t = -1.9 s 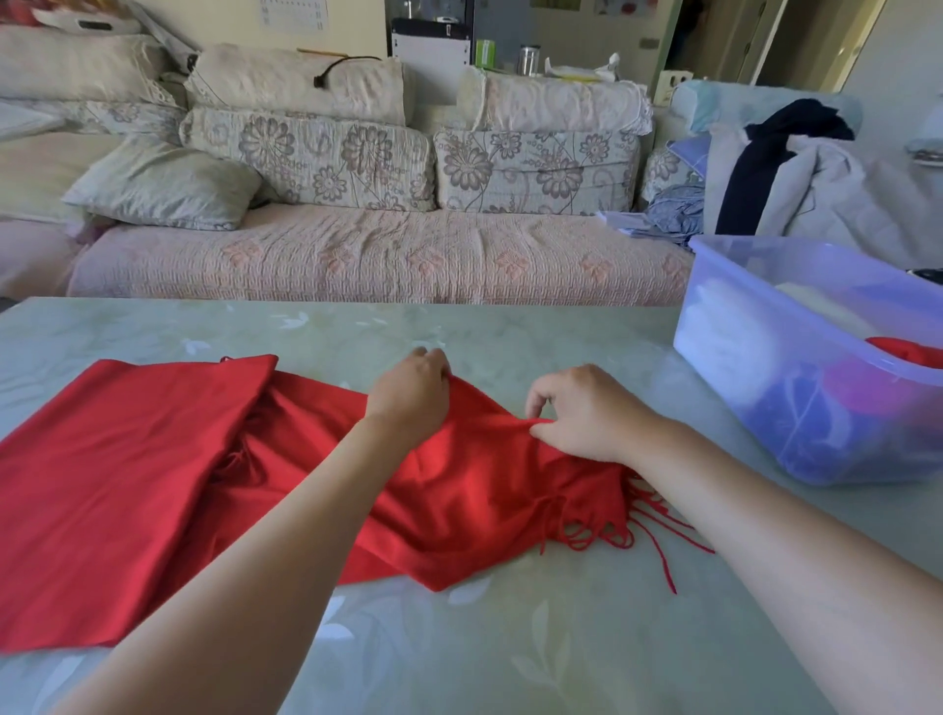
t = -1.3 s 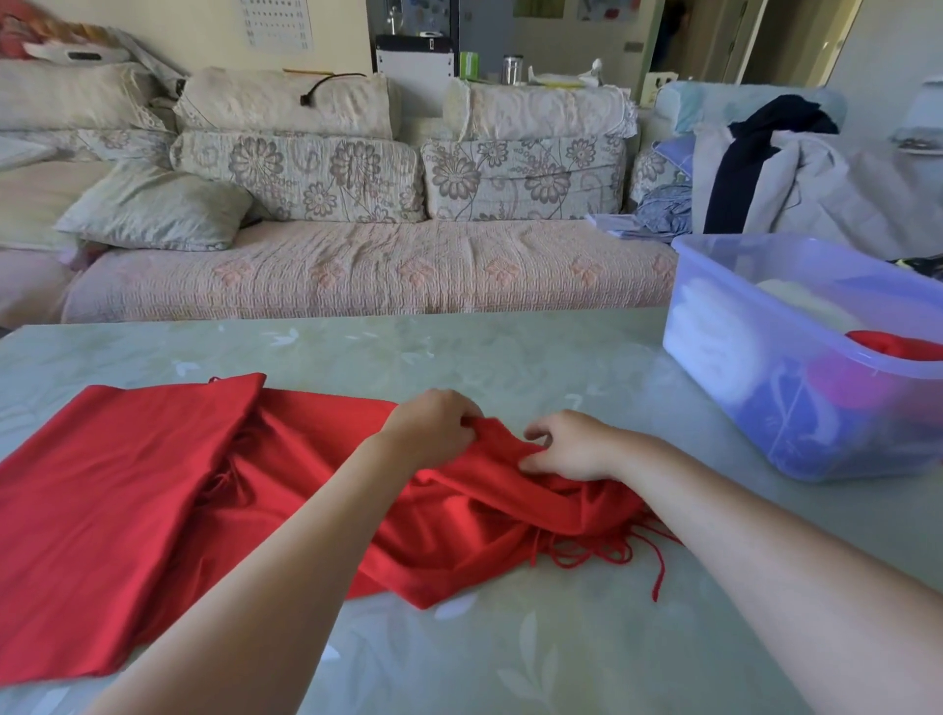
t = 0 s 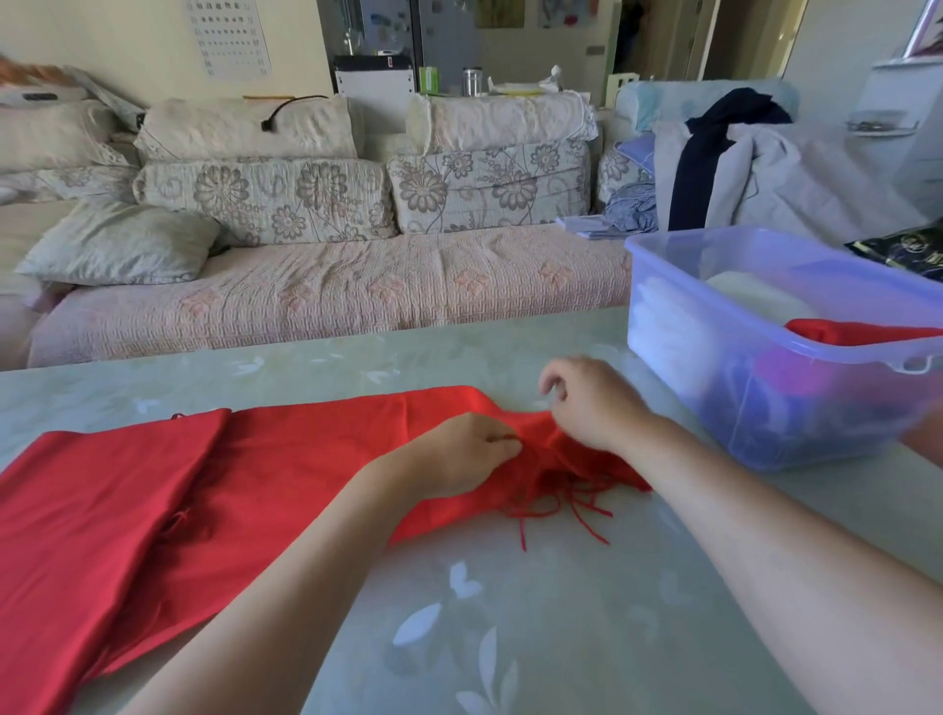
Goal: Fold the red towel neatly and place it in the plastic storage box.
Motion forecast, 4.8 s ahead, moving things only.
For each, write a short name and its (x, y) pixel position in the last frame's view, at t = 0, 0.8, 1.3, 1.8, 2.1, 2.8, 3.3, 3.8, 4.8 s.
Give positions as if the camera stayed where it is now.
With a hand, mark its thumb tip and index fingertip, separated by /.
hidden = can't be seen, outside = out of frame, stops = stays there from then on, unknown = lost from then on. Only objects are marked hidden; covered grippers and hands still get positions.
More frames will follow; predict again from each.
red fringed towel: (280, 501) (287, 522) (307, 523) (313, 521) (308, 511) (385, 482) (353, 496) (348, 510) (312, 515)
left hand: (510, 439)/(503, 459) (540, 544)/(543, 571) (487, 459)/(515, 447) (504, 451)/(515, 445) (453, 398)/(461, 394) (490, 351)/(500, 341) (593, 493)/(582, 474) (635, 509)/(638, 521) (249, 597)/(245, 570)
right hand: (563, 401)/(541, 392) (635, 500)/(617, 517) (602, 475)/(587, 479) (536, 502)/(534, 473) (610, 460)/(628, 459) (583, 377)/(597, 379) (598, 398)/(563, 374) (646, 486)/(633, 497) (258, 653)/(272, 603)

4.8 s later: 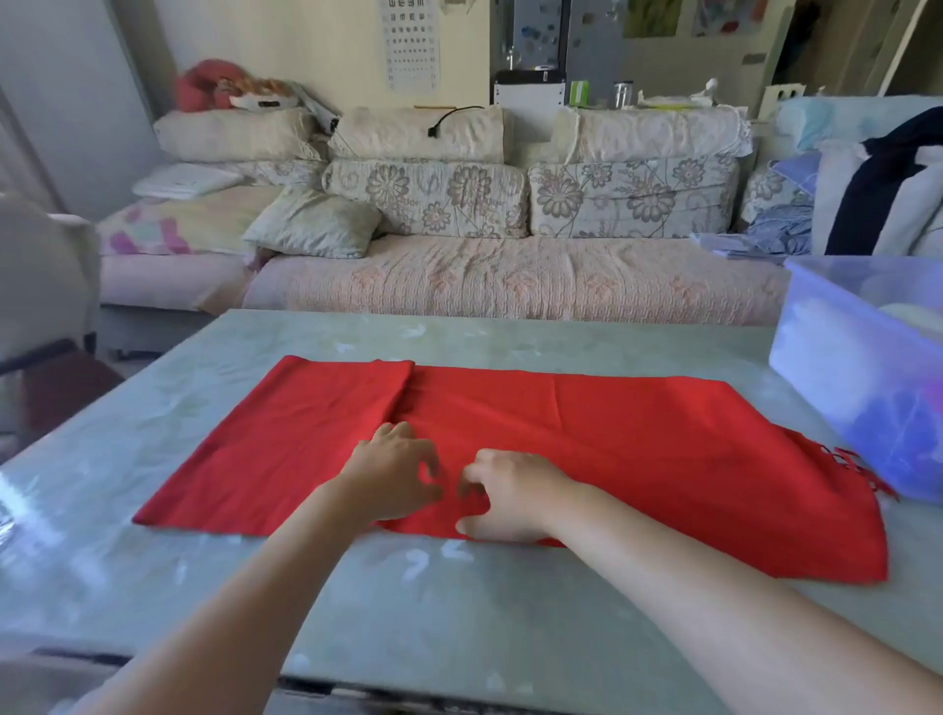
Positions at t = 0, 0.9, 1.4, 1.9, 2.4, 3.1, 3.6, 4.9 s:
red fringed towel: (494, 439) (402, 455) (405, 455) (420, 439) (428, 438) (432, 452) (486, 457) (538, 434)
left hand: (443, 488)/(439, 470) (347, 471)/(334, 478) (343, 451)/(332, 474) (263, 499)/(272, 459) (166, 516)/(205, 504) (257, 475)/(248, 465) (466, 440)/(475, 420) (681, 398)/(697, 395)
right hand: (455, 524)/(459, 496) (388, 373)/(405, 388) (401, 379)/(412, 364) (320, 478)/(310, 447) (351, 496)/(331, 494) (312, 524)/(312, 473) (562, 449)/(550, 429) (747, 441)/(761, 446)

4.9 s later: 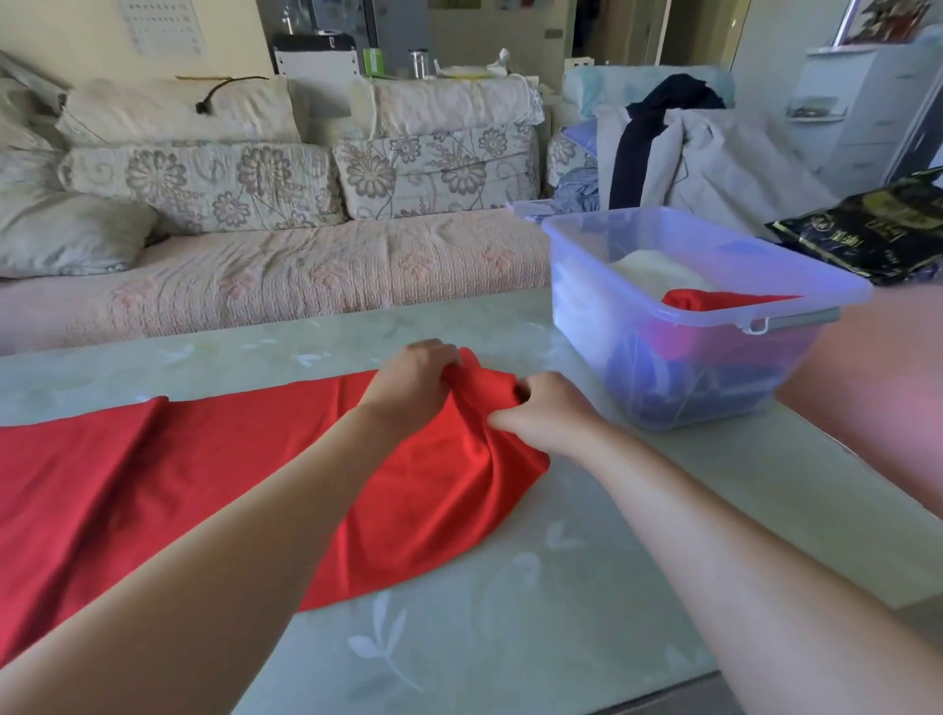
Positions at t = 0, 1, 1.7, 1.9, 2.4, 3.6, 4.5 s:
red fringed towel: (258, 472) (95, 529) (67, 538) (53, 537) (76, 537) (165, 527) (143, 519)
left hand: (439, 385)/(454, 379) (233, 591)/(241, 579) (137, 615)/(194, 590) (127, 593)/(131, 573) (224, 523)/(259, 511) (188, 393)/(199, 394) (297, 434)/(308, 423)
right hand: (494, 420)/(509, 422) (323, 601)/(316, 539) (315, 563)/(300, 556) (312, 571)/(306, 565) (295, 477)/(291, 478) (323, 411)/(325, 389) (367, 409)/(370, 383)

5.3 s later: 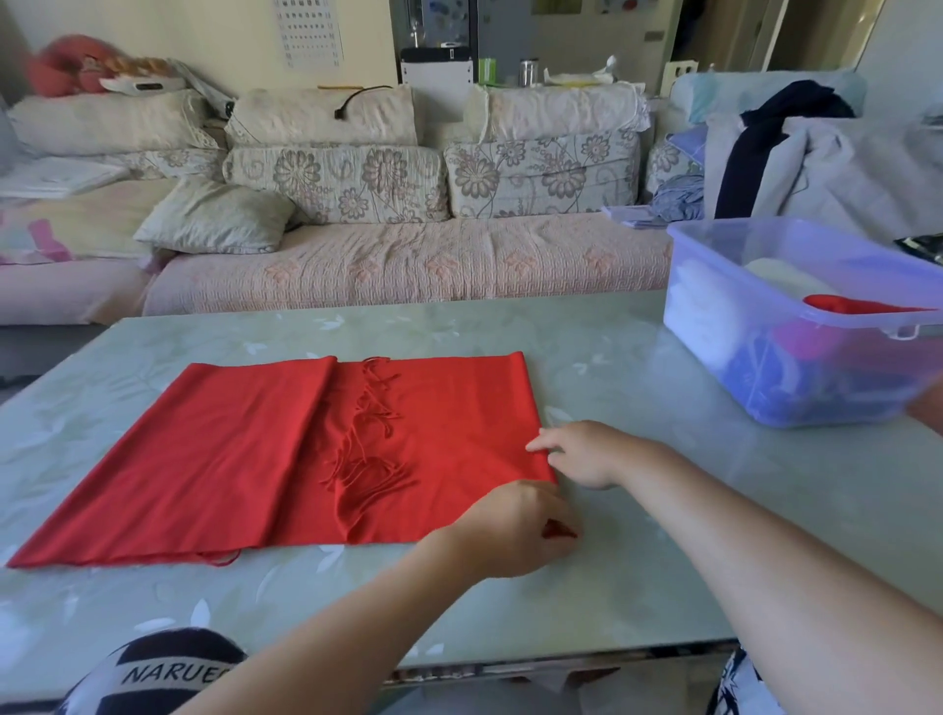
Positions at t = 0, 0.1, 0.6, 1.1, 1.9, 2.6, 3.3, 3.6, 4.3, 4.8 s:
red fringed towel: (324, 450) (324, 448) (330, 448) (323, 446) (273, 449) (254, 458) (261, 460) (261, 454) (250, 454) (247, 454)
left hand: (569, 534)/(573, 539) (555, 510)/(552, 521) (416, 488)/(404, 450) (531, 471)/(567, 462) (346, 467)/(380, 469) (259, 463)/(298, 471) (321, 440)/(327, 407) (356, 478)/(360, 429) (412, 482)/(423, 477) (384, 466)/(405, 458)
right hand: (550, 452)/(525, 442) (543, 455)/(526, 442) (506, 446)/(492, 440) (537, 376)/(533, 388) (425, 347)/(417, 347) (336, 367)/(337, 348) (352, 378)/(362, 356) (359, 419)/(363, 390) (399, 409)/(411, 387) (423, 378)/(430, 386)

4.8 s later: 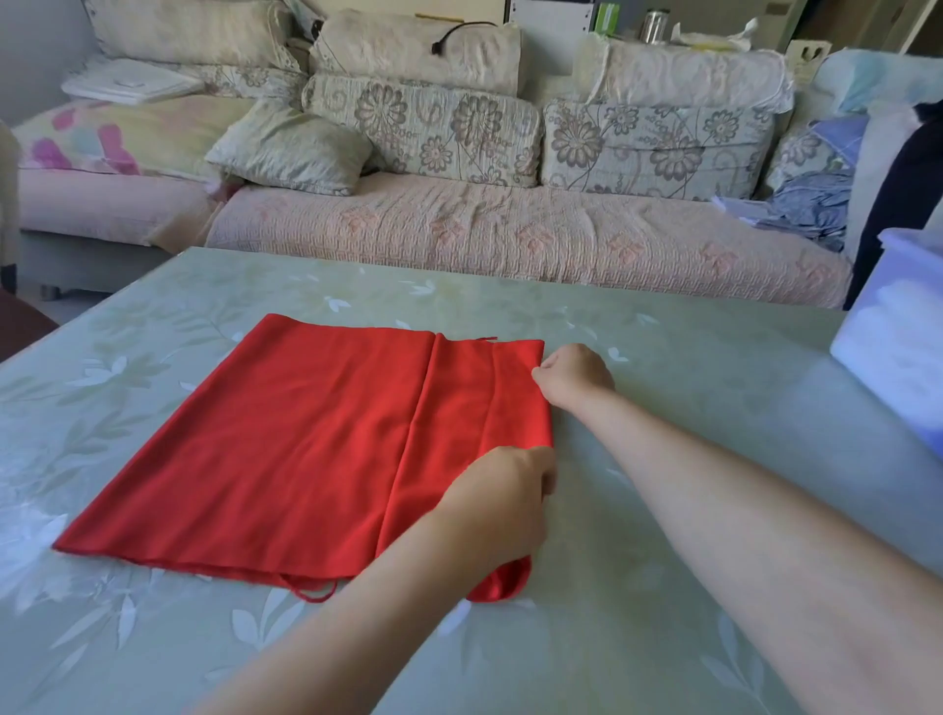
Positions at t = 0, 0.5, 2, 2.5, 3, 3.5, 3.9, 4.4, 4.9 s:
red fringed towel: (339, 442) (318, 444) (308, 460) (302, 457) (357, 449) (359, 449) (355, 451) (522, 439) (573, 440)
left hand: (521, 497)/(546, 489) (339, 433)/(364, 427) (161, 453)/(167, 424) (133, 442)/(141, 443) (317, 489)/(327, 474) (343, 459)/(338, 408) (307, 437)/(316, 401) (483, 439)/(475, 391) (585, 472)/(579, 427)
right hand: (541, 376)/(553, 388) (446, 312)/(435, 317) (293, 330)/(273, 321) (286, 309)/(279, 319) (413, 343)/(389, 345) (376, 366)/(384, 337) (397, 346)/(413, 325) (524, 322)/(528, 325) (580, 411)/(574, 375)

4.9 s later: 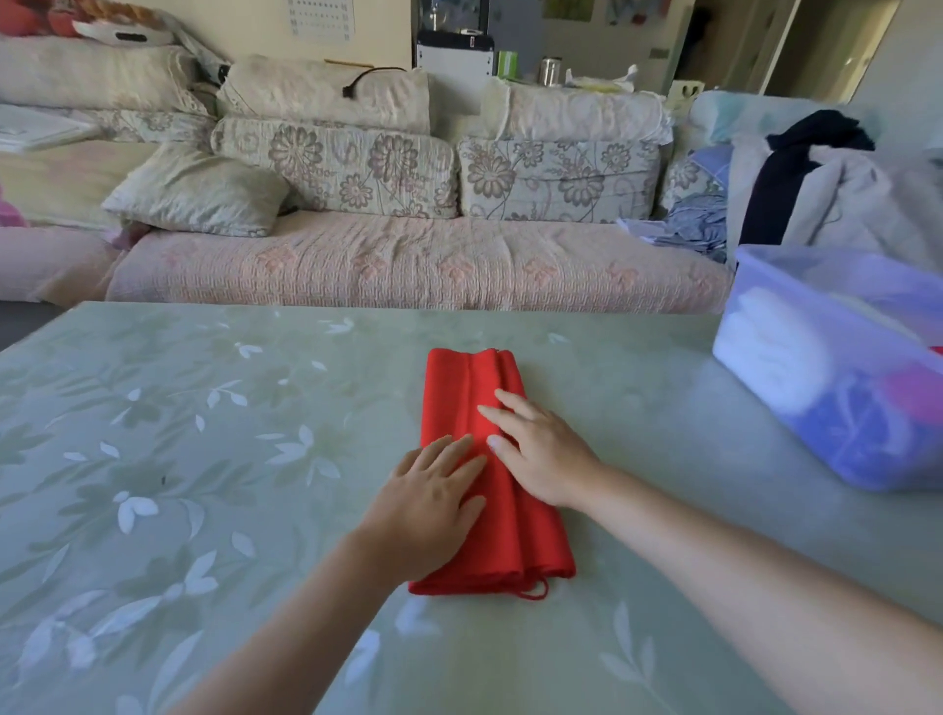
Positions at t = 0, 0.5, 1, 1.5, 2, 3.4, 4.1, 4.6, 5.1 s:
red fringed towel: (483, 464) (488, 466) (489, 466) (495, 466) (507, 467) (504, 451) (526, 480) (516, 476) (529, 479)
left hand: (489, 495)/(488, 452) (497, 526)/(486, 463) (499, 593)/(493, 497) (500, 595)/(496, 510) (470, 501)/(466, 487) (490, 531)/(482, 472) (483, 486)/(508, 458) (498, 535)/(494, 463) (484, 460)/(475, 480)
right hand: (489, 436)/(483, 401) (549, 536)/(501, 494) (551, 562)/(524, 551) (545, 530)/(510, 512) (553, 527)/(545, 489) (565, 493)/(560, 478) (566, 474)/(560, 445) (562, 526)/(532, 465) (576, 447)/(580, 459)

